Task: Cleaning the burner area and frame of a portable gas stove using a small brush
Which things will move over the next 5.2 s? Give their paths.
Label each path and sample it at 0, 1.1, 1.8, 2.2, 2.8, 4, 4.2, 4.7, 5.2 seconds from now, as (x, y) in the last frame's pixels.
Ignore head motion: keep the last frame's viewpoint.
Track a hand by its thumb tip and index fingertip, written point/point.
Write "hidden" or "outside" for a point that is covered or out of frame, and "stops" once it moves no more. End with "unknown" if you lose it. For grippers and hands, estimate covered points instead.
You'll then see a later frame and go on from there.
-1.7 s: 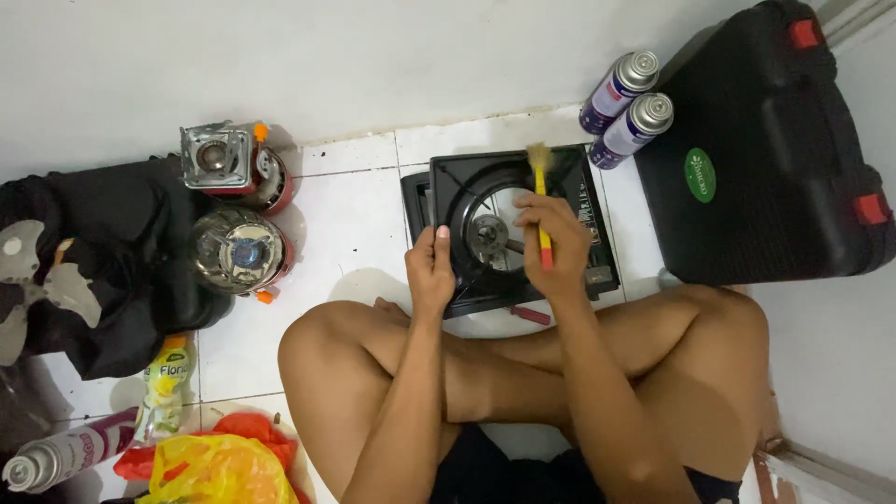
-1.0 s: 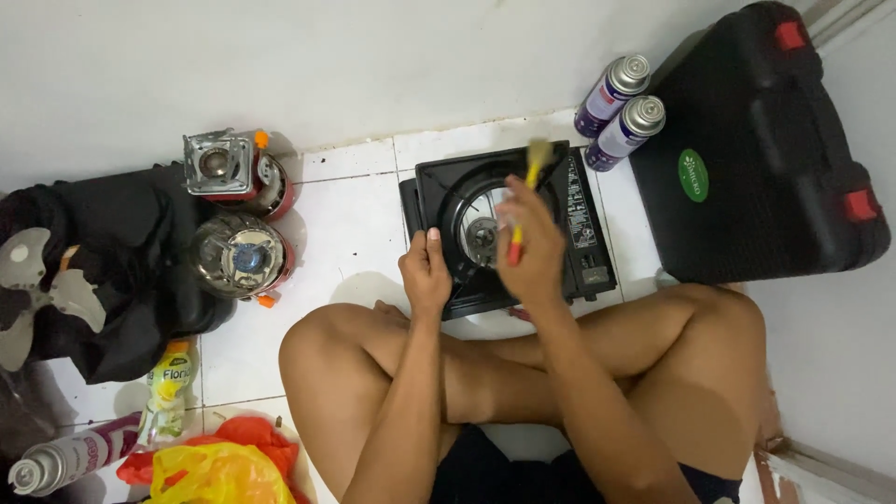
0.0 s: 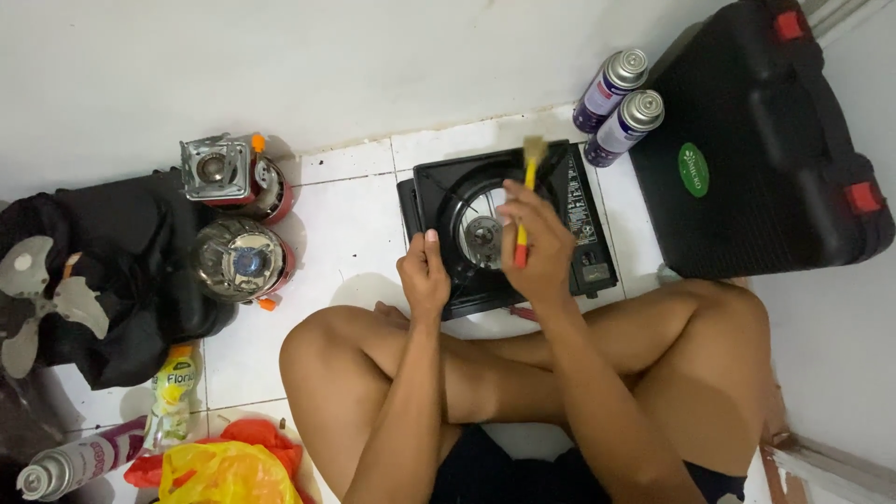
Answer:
small brush with yellow and red handle: (528, 202) (501, 206) (479, 234) (469, 228) (462, 241) (469, 302) (526, 282) (492, 295) (496, 290)
black square stove pan support: (493, 224) (509, 232) (513, 236) (513, 236) (494, 228) (447, 199) (444, 197) stops
left hand: (427, 233)/(436, 265) (432, 231)/(446, 264) (439, 232)/(447, 265) (441, 233)/(448, 263) (426, 231)/(438, 259) (386, 239)/(412, 259) (382, 237)/(408, 256) stops
right hand: (512, 218)/(497, 215) (494, 207)/(493, 198) (472, 226)/(467, 238) (465, 226)/(457, 235) (463, 242)/(454, 248) (459, 298)/(447, 297) (515, 276)/(508, 269) (482, 288)/(478, 282) (478, 286)/(475, 280)

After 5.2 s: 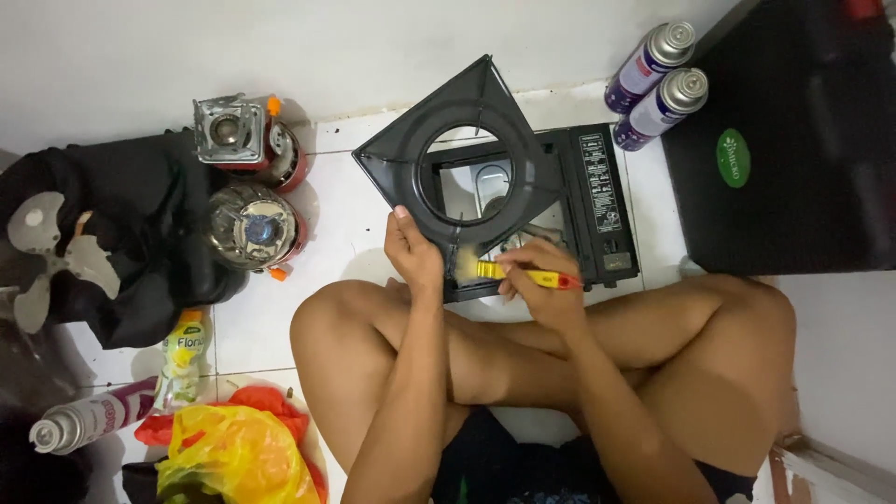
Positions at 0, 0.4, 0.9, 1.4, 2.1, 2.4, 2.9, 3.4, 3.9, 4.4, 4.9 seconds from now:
small brush with yellow and red handle: (518, 274) (573, 245) (629, 228) (635, 248) (668, 225) (669, 228) (645, 222) (662, 209) (666, 218) (671, 216) (636, 205)
black square stove pan support: (463, 172) (479, 179) (465, 168) (504, 200) (535, 220) (535, 217) (531, 212) (532, 215) (532, 218) (534, 220) (538, 224)
left hand: (396, 209)/(422, 230) (408, 207)/(432, 231) (391, 210)/(419, 229) (424, 203)/(437, 237) (456, 210)/(461, 244) (478, 216)/(470, 236) (470, 213)/(455, 193) (472, 214)/(448, 174) (473, 219)/(451, 181) (480, 218)/(473, 201) (484, 220)/(483, 208)
right hand: (499, 268)/(496, 262) (569, 230)/(569, 227) (628, 218)/(632, 212) (631, 222)/(626, 243) (682, 204)/(669, 210) (695, 209)/(659, 212) (644, 219)/(644, 204) (663, 209)/(660, 198) (673, 213)/(667, 204) (679, 211)/(675, 200) (635, 202)/(638, 195)

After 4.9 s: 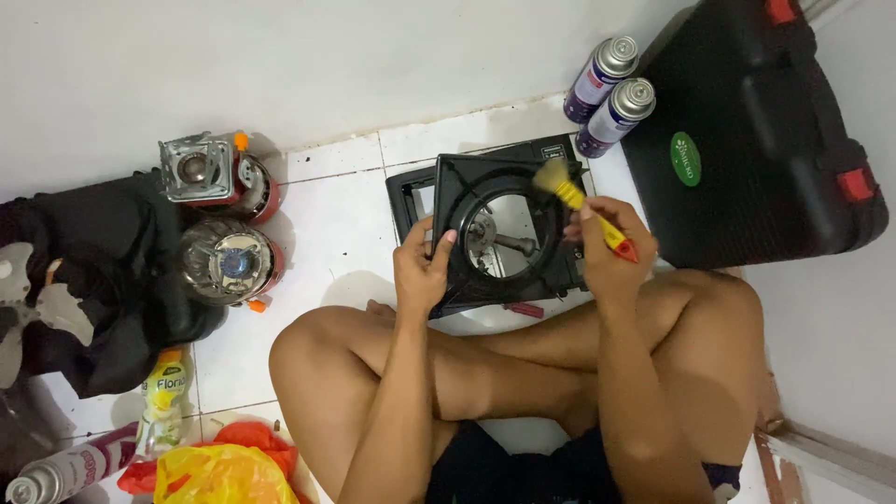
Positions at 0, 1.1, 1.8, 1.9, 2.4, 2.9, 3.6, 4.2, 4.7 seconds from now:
small brush with yellow and red handle: (588, 210) (540, 191) (576, 172) (585, 160) (554, 146) (538, 148) (547, 180) (550, 169) (543, 169)
black square stove pan support: (501, 234) (513, 252) (514, 255) (514, 253) (520, 264) (515, 258) (505, 244) stops
left hand: (449, 234)/(447, 223) (462, 239)/(463, 232) (461, 237)/(463, 230) (462, 239)/(462, 232) (471, 241)/(470, 236) (463, 240)/(465, 233) (452, 231)/(454, 225) stops
right hand: (586, 207)/(589, 200) (533, 192)/(532, 187) (570, 171)/(576, 162) (578, 157)/(579, 148) (565, 119)/(548, 143) (548, 126)/(533, 141) (543, 168)/(544, 174) (545, 163)/(548, 155) (544, 170)/(566, 147)

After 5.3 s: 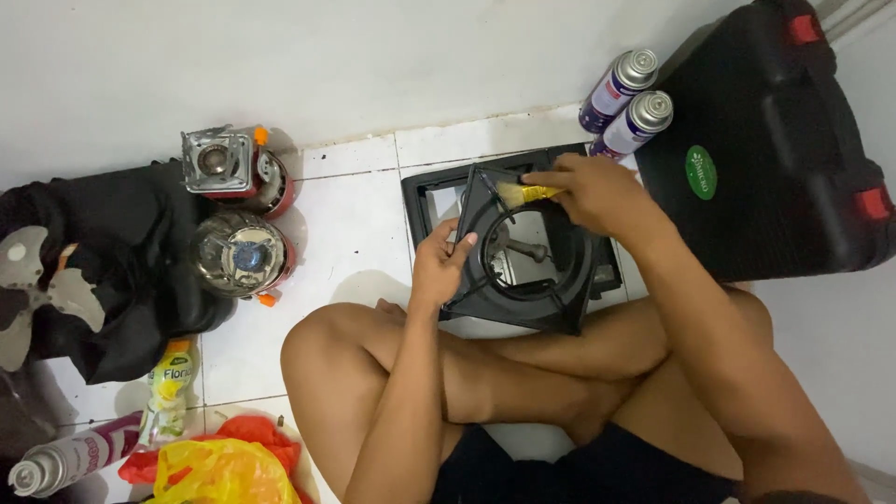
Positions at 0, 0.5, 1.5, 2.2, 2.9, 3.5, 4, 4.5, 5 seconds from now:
small brush with yellow and red handle: (563, 185) (560, 198) (567, 203) (560, 199) (548, 192) (551, 191) (543, 194) stops
right hand: (559, 195)/(529, 180) (555, 205)/(509, 187) (561, 216)/(521, 198) (549, 215)/(525, 204) (531, 207)/(526, 205) (557, 195)/(550, 185) (539, 201)/(536, 194) (529, 177)/(548, 187) (549, 197)/(547, 189)

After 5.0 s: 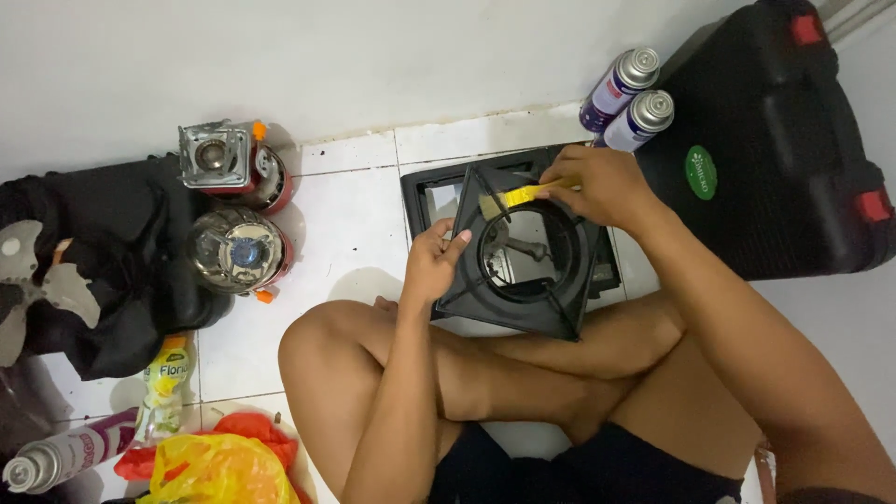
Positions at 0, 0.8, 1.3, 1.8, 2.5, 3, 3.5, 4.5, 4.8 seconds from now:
small brush with yellow and red handle: (542, 189) (537, 187) (524, 197) (518, 193) (519, 203) (518, 204) (511, 202) (524, 182) (550, 181)
black square stove pan support: (522, 252) (528, 253) (508, 263) (504, 264) (504, 272) (498, 263) (498, 265) (488, 251) (481, 244)
left hand: (461, 235)/(466, 231) (458, 236)/(467, 238) (458, 218)/(460, 231) (461, 218)/(461, 229) (463, 229)/(458, 250) (447, 220)/(454, 248) (459, 223)/(454, 242) (441, 218)/(439, 239) (435, 216)/(435, 236)
right hand: (548, 196)/(546, 188) (525, 199)/(530, 179) (508, 214)/(513, 190) (507, 214)/(520, 192) (502, 216)/(517, 191) (492, 217)/(509, 198) (494, 213)/(503, 202) (511, 189)/(519, 181) (531, 181)/(549, 182)

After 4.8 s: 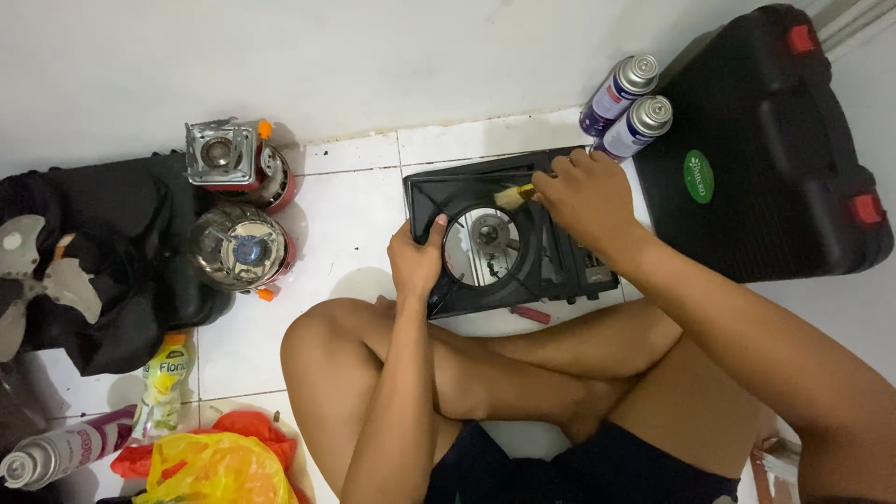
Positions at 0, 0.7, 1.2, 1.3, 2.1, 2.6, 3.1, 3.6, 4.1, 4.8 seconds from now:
small brush with yellow and red handle: (549, 183) (510, 181) (572, 167) (588, 178) (554, 228) (566, 212) (536, 204) (545, 207) (527, 194) (546, 208)
black square stove pan support: (480, 245) (491, 246) (473, 232) (472, 227) (476, 230) (478, 237) (472, 225) (473, 230) (470, 223) (472, 235)
right hand: (530, 184)/(548, 185) (501, 175)/(512, 183) (574, 171)/(586, 166) (588, 184)/(603, 176) (552, 226)/(531, 194) (561, 223)/(533, 196) (530, 214)/(536, 191) (544, 218)/(535, 195) (525, 202)/(528, 189) (550, 220)/(546, 213)

